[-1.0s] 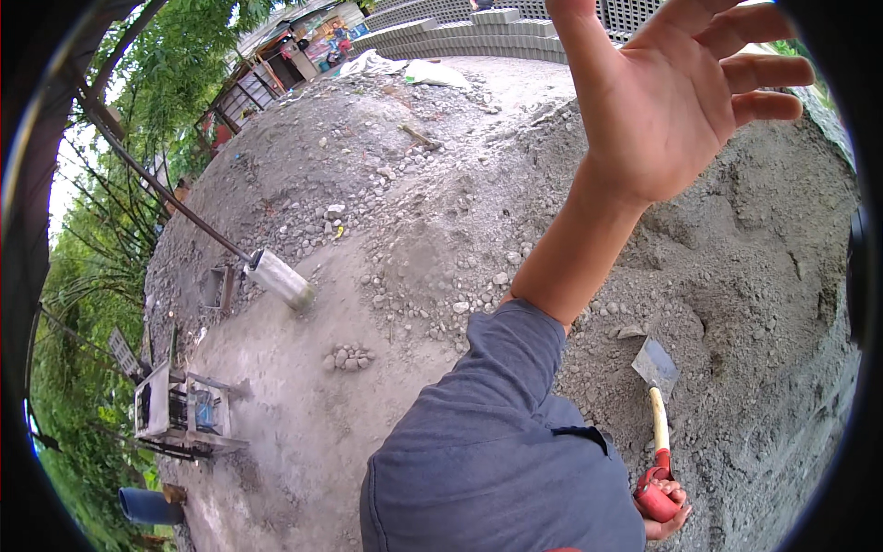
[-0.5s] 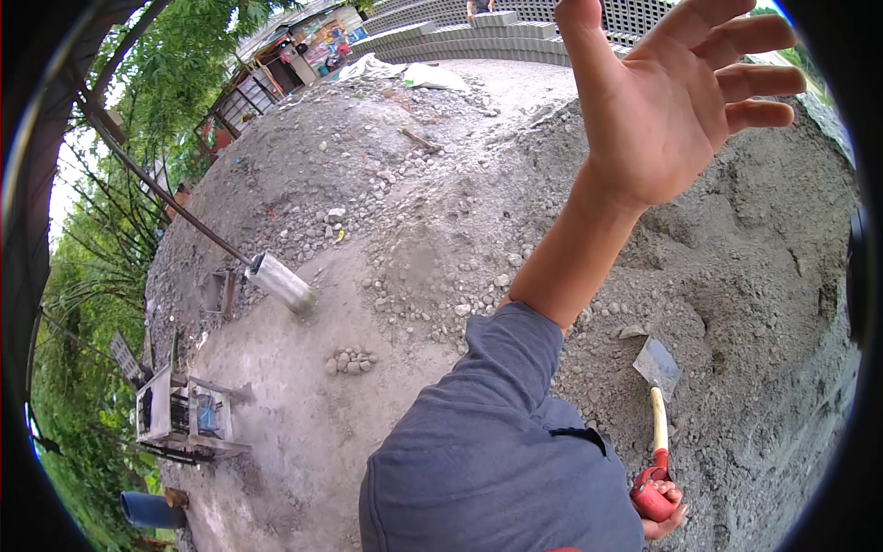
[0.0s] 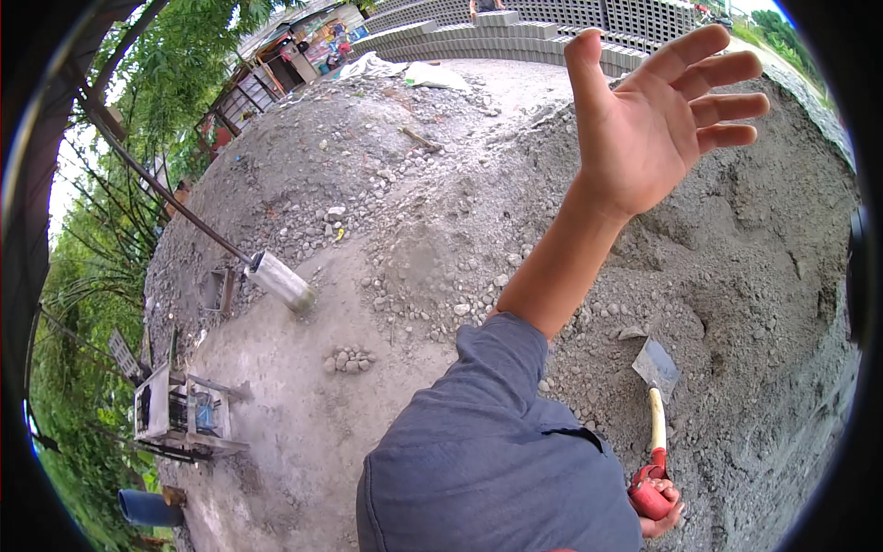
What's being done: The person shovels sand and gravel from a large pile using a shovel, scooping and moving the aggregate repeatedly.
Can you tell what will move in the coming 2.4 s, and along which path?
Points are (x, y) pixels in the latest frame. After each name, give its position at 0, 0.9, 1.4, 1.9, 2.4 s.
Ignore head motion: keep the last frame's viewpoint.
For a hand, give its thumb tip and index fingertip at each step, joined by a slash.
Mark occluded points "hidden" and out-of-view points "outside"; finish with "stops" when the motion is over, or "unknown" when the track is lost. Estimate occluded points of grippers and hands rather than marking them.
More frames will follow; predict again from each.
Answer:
left hand: (566, 35)/(723, 37) (575, 87)/(688, 85) (556, 132)/(643, 133) (590, 435)/(649, 375) (611, 541)/(673, 526)
right hand: (685, 503)/(669, 494) (683, 505)/(666, 496) (683, 505)/(667, 492) (688, 509)/(671, 496) (705, 485)/(687, 478)

